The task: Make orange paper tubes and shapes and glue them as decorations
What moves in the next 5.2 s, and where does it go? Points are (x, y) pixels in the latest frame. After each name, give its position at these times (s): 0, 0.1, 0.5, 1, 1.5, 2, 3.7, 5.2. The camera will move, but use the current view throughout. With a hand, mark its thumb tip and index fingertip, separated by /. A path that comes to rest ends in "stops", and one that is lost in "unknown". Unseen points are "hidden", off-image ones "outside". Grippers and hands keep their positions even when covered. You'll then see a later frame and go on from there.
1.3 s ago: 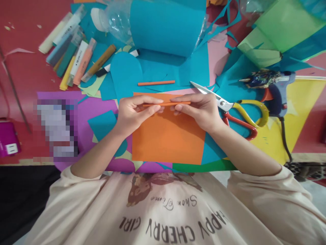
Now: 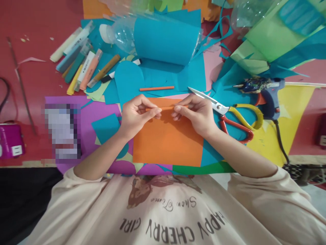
orange paper tube: (167, 108) (168, 106) (167, 101) (168, 104) (165, 115) (166, 102) (169, 92) hidden
teal U-shaped paper cutout: (108, 131) (108, 131) (108, 131) (108, 131) (108, 131) (108, 131) (108, 131) (168, 109)
left hand: (164, 109)/(154, 110) (163, 107)/(155, 108) (159, 103)/(153, 103) (159, 105)/(148, 105) (162, 116)/(167, 115) (155, 104)/(153, 104) (97, 161)/(101, 145) (168, 96)/(173, 98)
right hand: (174, 105)/(176, 110) (176, 103)/(177, 107) (179, 99)/(177, 102) (179, 102)/(182, 104) (169, 116)/(166, 115) (180, 98)/(180, 102) (181, 96)/(177, 95) (183, 97)/(183, 107)

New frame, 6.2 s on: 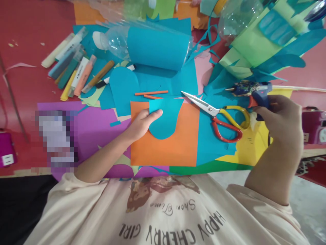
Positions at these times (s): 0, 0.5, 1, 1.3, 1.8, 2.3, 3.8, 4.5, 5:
teal U-shaped paper cutout: (165, 118) (165, 117) (166, 125) stops
dark blue hot glue gun: (254, 93) (272, 101) (200, 116) (187, 116) (185, 115) (182, 116) (190, 117) (196, 117) (201, 117)
left hand: (163, 110)/(160, 120) (165, 108)/(168, 109) (169, 121)/(172, 118) (169, 121)/(173, 118) (170, 122)/(174, 119) (169, 122)/(174, 120) (171, 122)/(173, 120) (170, 122)/(172, 117) (170, 122)/(171, 117)
right hand: (250, 114)/(257, 101) (250, 122)/(252, 115) (195, 127)/(196, 129) (181, 128)/(187, 133) (180, 124)/(182, 130) (177, 123)/(182, 131) (182, 124)/(190, 136) (187, 124)/(194, 133) (191, 125)/(198, 133)

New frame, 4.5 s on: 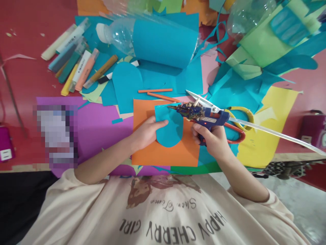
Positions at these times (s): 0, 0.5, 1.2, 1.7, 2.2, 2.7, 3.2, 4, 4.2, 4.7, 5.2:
orange paper tube: (163, 97) (163, 97) (163, 97) (163, 97) (163, 97) (163, 97) (163, 97) (163, 97) (163, 97) (163, 97) (153, 98)
teal U-shaped paper cutout: (169, 125) (169, 125) (169, 125) (169, 125) (169, 125) (169, 124) (169, 124) (169, 123) (165, 118) (179, 109) (171, 124)
dark blue hot glue gun: (203, 116) (208, 117) (213, 116) (216, 116) (218, 116) (249, 111) (255, 93) stops
left hand: (174, 121)/(176, 116) (173, 121)/(175, 116) (172, 121)/(174, 114) (173, 120)/(176, 115) (173, 119)/(176, 115) (172, 120)/(175, 115) (171, 120)/(174, 116) (170, 117)/(173, 114) (165, 112)/(168, 108) (149, 96)/(155, 90) (150, 100)/(150, 98)
right hand: (191, 124)/(197, 133) (195, 124)/(201, 133) (198, 125)/(206, 133) (201, 122)/(210, 132) (204, 123)/(211, 134) (225, 121)/(230, 123) (242, 106)/(259, 117) (208, 111)/(203, 101) (188, 97)/(178, 99) (189, 99)/(198, 107) (177, 112)/(179, 113)

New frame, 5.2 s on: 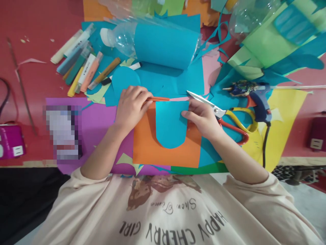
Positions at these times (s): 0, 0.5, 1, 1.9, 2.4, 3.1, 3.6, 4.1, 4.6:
orange paper tube: (154, 99) (152, 96) (154, 90) (167, 111) (167, 110) (171, 115) (171, 116) (170, 117) (170, 119)
teal U-shaped paper cutout: (171, 124) (171, 125) (171, 126) (167, 132) (167, 132) stops
left hand: (151, 101)/(151, 98) (149, 100)/(150, 101) (147, 95)/(147, 91) (162, 112)/(159, 112) (163, 115)/(161, 106) (167, 120)/(166, 102) (165, 121)/(166, 106) (167, 121)/(168, 116) (168, 120)/(168, 117)
right hand: (177, 112)/(180, 113) (176, 113)/(180, 114) (176, 114)/(183, 116) (172, 120)/(176, 120) (173, 120)/(175, 119) (174, 118)/(175, 114) (174, 118)/(175, 117) (172, 120)/(172, 117) (171, 122)/(170, 118)

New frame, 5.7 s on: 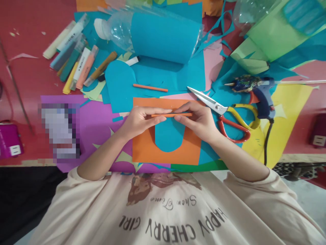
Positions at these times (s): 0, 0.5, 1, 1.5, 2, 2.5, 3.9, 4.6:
orange paper tube: (172, 115) (173, 113) (173, 125) (174, 126) (174, 126) (174, 126) (170, 115) (172, 111)
teal U-shaped paper cutout: (170, 132) (166, 129) (162, 140) (163, 140) (163, 141) (162, 141) (170, 134) (171, 129)
left hand: (169, 119)/(171, 113) (166, 113)/(164, 113) (169, 125)/(168, 126) (170, 124)/(165, 128) (171, 125)/(169, 127) (171, 126)/(168, 128) (167, 120)/(171, 111) (166, 116)/(170, 107)
right hand: (173, 117)/(172, 116) (174, 116)/(176, 115) (169, 122)/(171, 124) (176, 114)/(177, 120) (174, 119)/(174, 125) (172, 121)/(173, 127) (174, 115)/(174, 114) (177, 112)/(176, 111)

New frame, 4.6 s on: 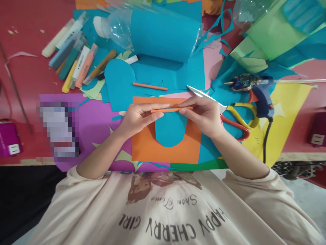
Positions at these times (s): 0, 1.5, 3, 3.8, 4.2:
orange paper tube: (172, 110) (170, 111) (171, 110) (168, 106) (167, 105)
teal U-shaped paper cutout: (171, 128) (168, 128) (171, 128) (167, 125) (165, 125)
left hand: (166, 114)/(169, 106) (164, 110)/(168, 108) (163, 112)/(166, 109) (157, 106)/(160, 105) (156, 105)/(159, 104)
right hand: (177, 111)/(176, 110) (176, 114)/(171, 110) (179, 110)/(176, 111) (181, 107)/(180, 106) (181, 107)/(184, 107)

